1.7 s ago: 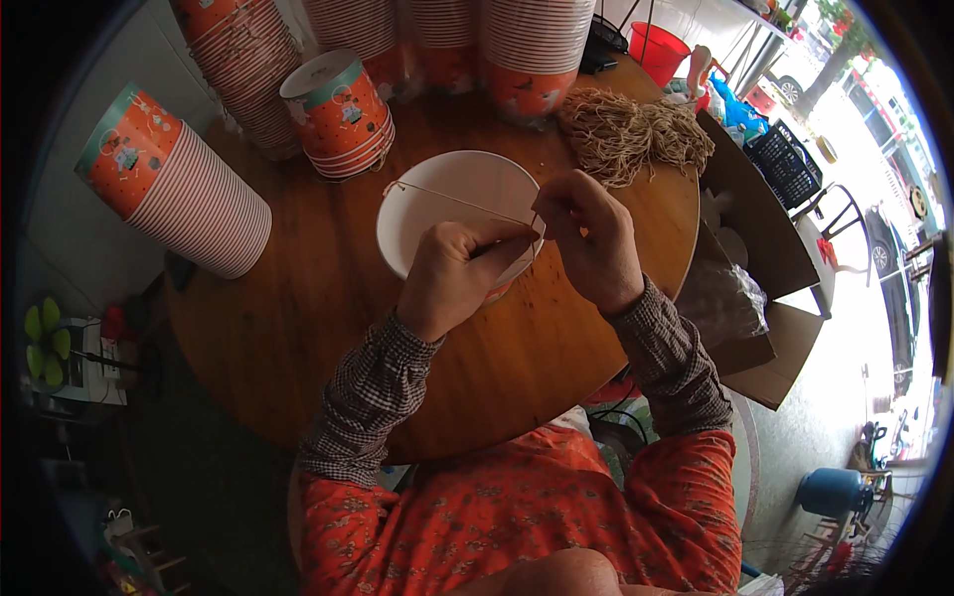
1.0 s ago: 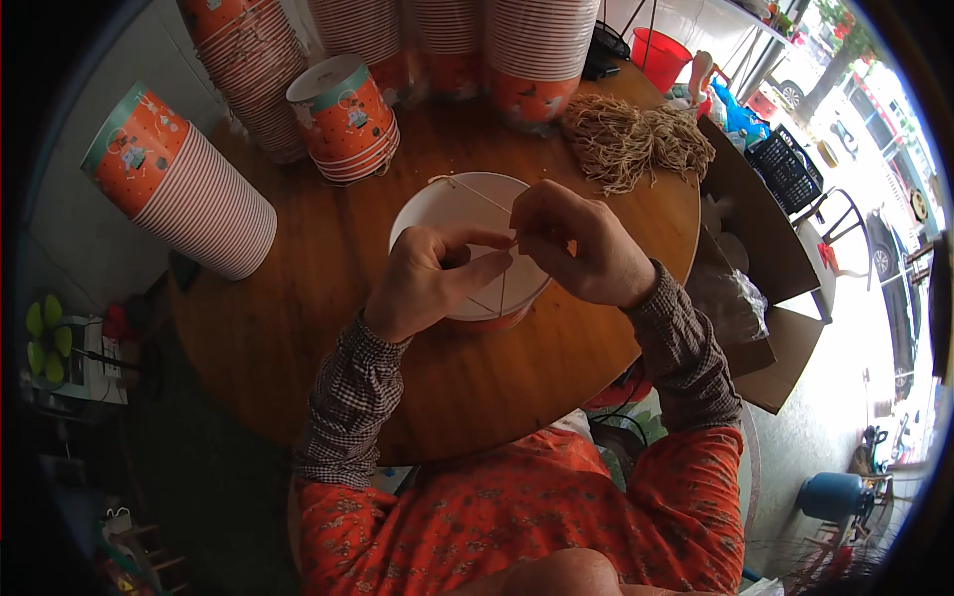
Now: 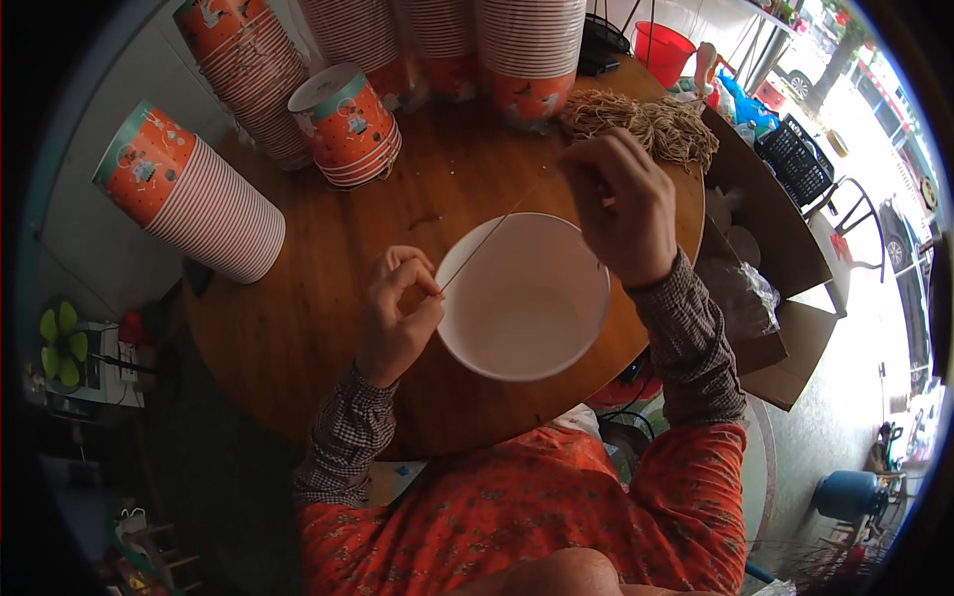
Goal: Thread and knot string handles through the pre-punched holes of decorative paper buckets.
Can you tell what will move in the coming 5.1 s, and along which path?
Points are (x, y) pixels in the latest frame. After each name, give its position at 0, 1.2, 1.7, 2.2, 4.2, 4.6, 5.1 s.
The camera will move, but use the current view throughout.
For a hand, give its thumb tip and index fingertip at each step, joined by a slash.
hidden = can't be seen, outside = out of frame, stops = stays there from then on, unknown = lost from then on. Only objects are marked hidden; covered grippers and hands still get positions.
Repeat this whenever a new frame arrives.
orange paper bucket: (522, 298) (384, 178) (365, 44) (341, 100) stops
tan string handle: (519, 203) hidden (363, 113) hidden hidden hidden hidden
orange paper bucket: (146, 162) (146, 162) (146, 162) (146, 162) (421, 219) (373, 213) (371, 210)
left hand: (433, 300)/(429, 298) (342, 263)/(328, 253) (350, 258)/(325, 224) (347, 251)/(329, 226) (401, 293)/(365, 256) (357, 253)/(336, 249) (359, 258)/(337, 244)
right hand: (575, 164)/(575, 161) (426, 204)/(429, 180) (417, 49)/(412, 42) (344, 74)/(333, 72) (489, 217)/(480, 220) (628, 135)/(630, 132) (596, 107)/(600, 108)

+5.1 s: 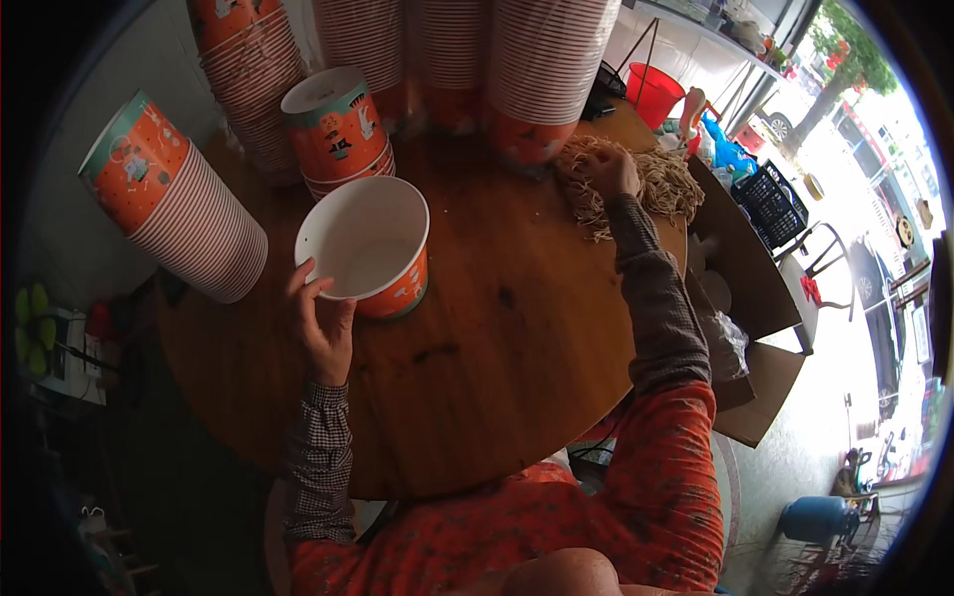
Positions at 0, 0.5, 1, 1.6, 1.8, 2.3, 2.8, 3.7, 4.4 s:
tan string handle: hidden hidden (454, 291) (451, 296) (448, 299) (452, 299) (446, 301) (439, 314) (443, 322)
left hand: (352, 296)/(328, 279) (396, 327)/(393, 307) (417, 304)/(453, 340) (422, 313)/(447, 342) (427, 317)/(444, 344) (409, 310)/(447, 346) (430, 318)/(431, 338) (428, 332)/(422, 329) (416, 319)/(423, 327)
right hand: (591, 154)/(594, 155) (478, 228)/(480, 232) (459, 287)/(459, 295) (464, 298)/(463, 303) (461, 301)/(460, 306) (468, 295)/(465, 304) (461, 302)/(460, 310) (447, 329)/(449, 325) (449, 321)/(450, 323)

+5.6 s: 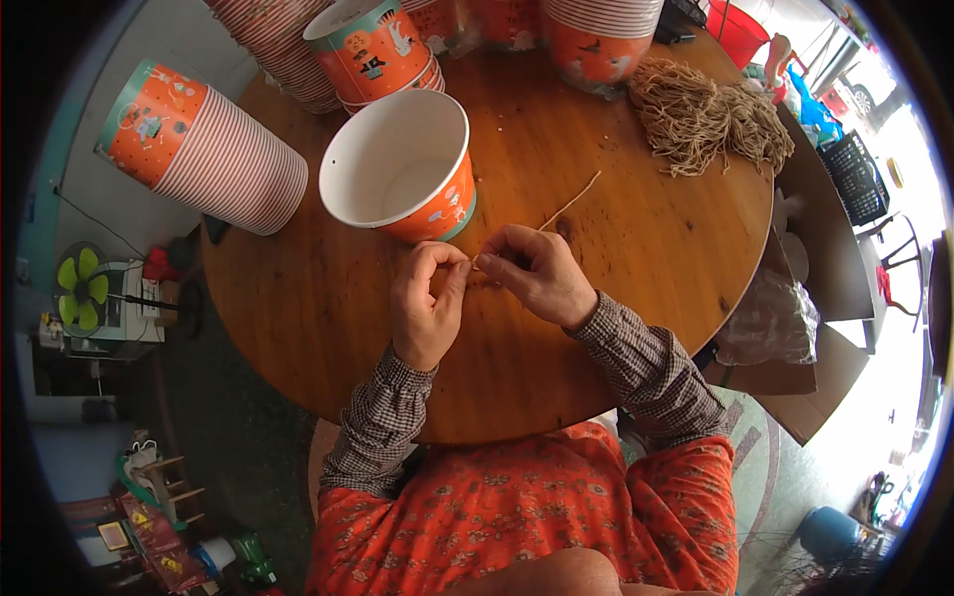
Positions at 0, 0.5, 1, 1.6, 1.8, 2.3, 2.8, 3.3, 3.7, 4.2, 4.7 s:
orange paper bucket: (401, 167) (401, 167) (402, 167) (415, 162) (434, 160) (399, 166) (384, 171) (407, 173) (395, 178) (357, 188) (366, 203)
tan string handle: (480, 264) (476, 263) (501, 262) (501, 257) (565, 203) (535, 206) (529, 219) (518, 221) (520, 221) (524, 221) (532, 218)
left hand: (466, 260)/(458, 261) (461, 257)/(455, 259) (322, 227)/(336, 183) (402, 198)/(390, 189) (382, 207)/(378, 197) (381, 235)/(354, 196) (394, 244)/(374, 202) (390, 248)/(372, 220) (398, 256)/(381, 241) (393, 255)/(393, 232) (406, 272)/(410, 239)
right hand: (485, 262)/(489, 261) (482, 260)/(484, 263) (501, 230)/(505, 239) (503, 223)/(508, 215) (477, 225)/(482, 215) (434, 196)/(436, 191) (434, 231)/(435, 224) (418, 246)/(424, 235) (420, 250)/(427, 242) (422, 234)/(424, 238) (439, 234)/(439, 254)

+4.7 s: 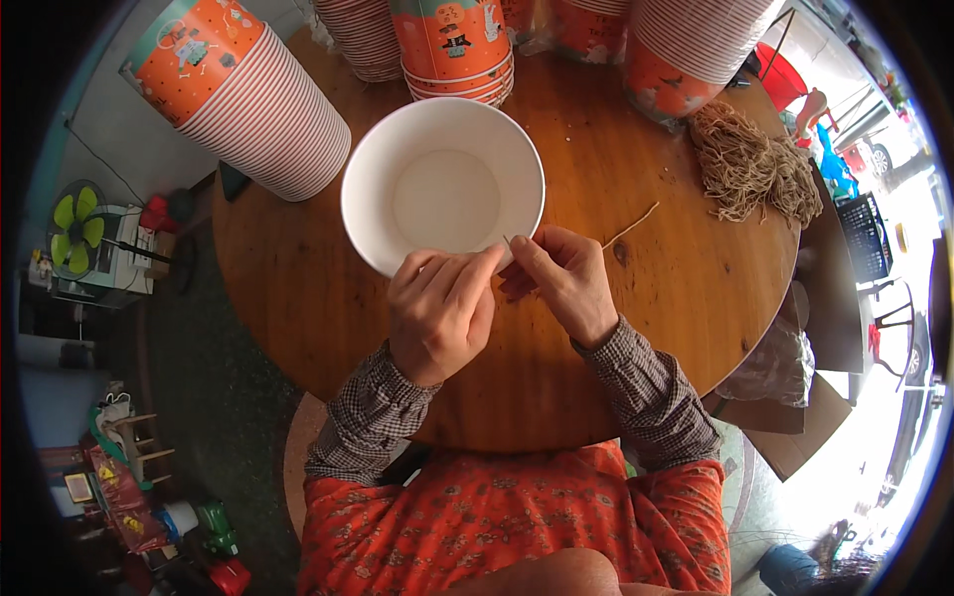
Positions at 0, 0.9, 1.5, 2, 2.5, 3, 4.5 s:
orange paper bucket: (443, 189) (453, 211) stops
tan string handle: (611, 241) (507, 235) (512, 222) (535, 242) (554, 251) (547, 241) (550, 249)
left hand: (480, 273)/(499, 242) (457, 207)/(459, 201) (499, 239)/(507, 208) (500, 211)/(503, 213) (535, 240)/(540, 238) (531, 220)/(535, 229) (541, 227)/(538, 228)
right hand: (516, 239)/(507, 258) (527, 229)/(529, 214) (514, 229)/(510, 216) (562, 245)/(560, 219) (552, 218)/(552, 201) (563, 242)/(559, 223) (574, 261)/(573, 254)

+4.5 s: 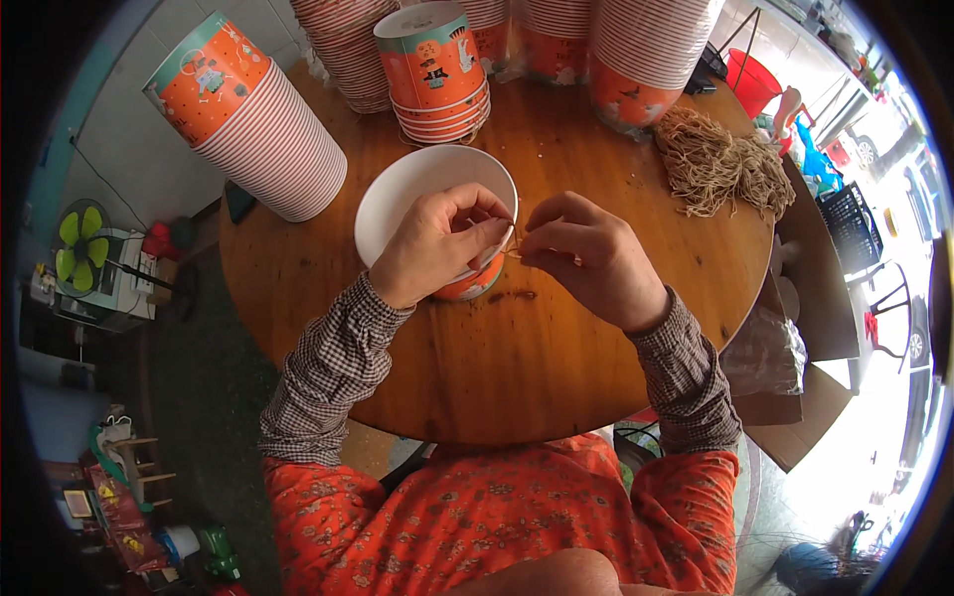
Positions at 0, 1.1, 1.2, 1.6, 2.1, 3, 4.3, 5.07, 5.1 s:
tan string handle: (514, 243) (519, 271) (519, 271) (525, 268) (517, 253) (516, 248) (507, 236) (506, 249) (506, 249)
left hand: (507, 226)/(505, 227) (514, 237)/(510, 205) (512, 239)/(508, 207) (516, 233)/(508, 203) (502, 231)/(493, 210) (497, 236)/(500, 228) (483, 211)/(501, 217) (489, 227)/(503, 229) (489, 229)/(503, 231)
right hand: (535, 250)/(533, 244) (506, 228)/(512, 224) (508, 230)/(514, 225) (513, 221)/(514, 218) (527, 230)/(525, 225) (520, 248)/(529, 237) (521, 240)/(528, 221) (518, 238)/(519, 234) (517, 240)/(518, 237)

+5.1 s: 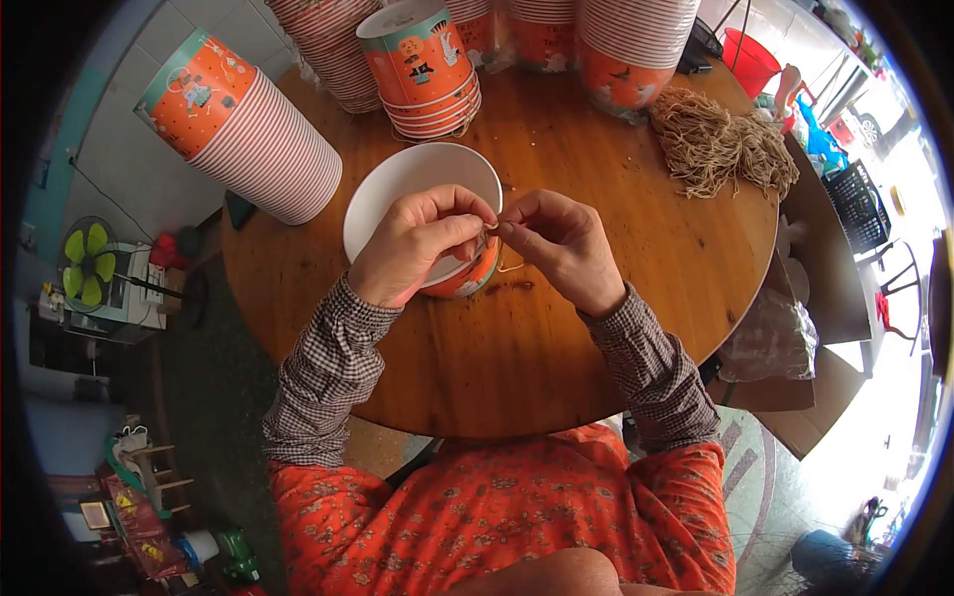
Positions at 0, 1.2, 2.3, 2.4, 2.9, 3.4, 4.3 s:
orange paper bucket: (425, 219) (425, 219) (425, 219) (425, 219) (425, 222) (443, 225) (469, 219)
tan string handle: (495, 238) (507, 236) (500, 223) (496, 213) (543, 198) (586, 170) (638, 206)
left hand: (476, 219)/(491, 220) (493, 228)/(494, 225) (490, 227)/(488, 211) (487, 227)/(483, 215) (481, 230)/(472, 231) (485, 257)/(483, 251) (447, 279)/(471, 252)
right hand: (506, 229)/(508, 226) (526, 227)/(526, 234) (505, 219)/(507, 213) (500, 218)/(499, 206) (563, 186)/(548, 163) (634, 135)/(625, 107) (759, 180)/(727, 109)

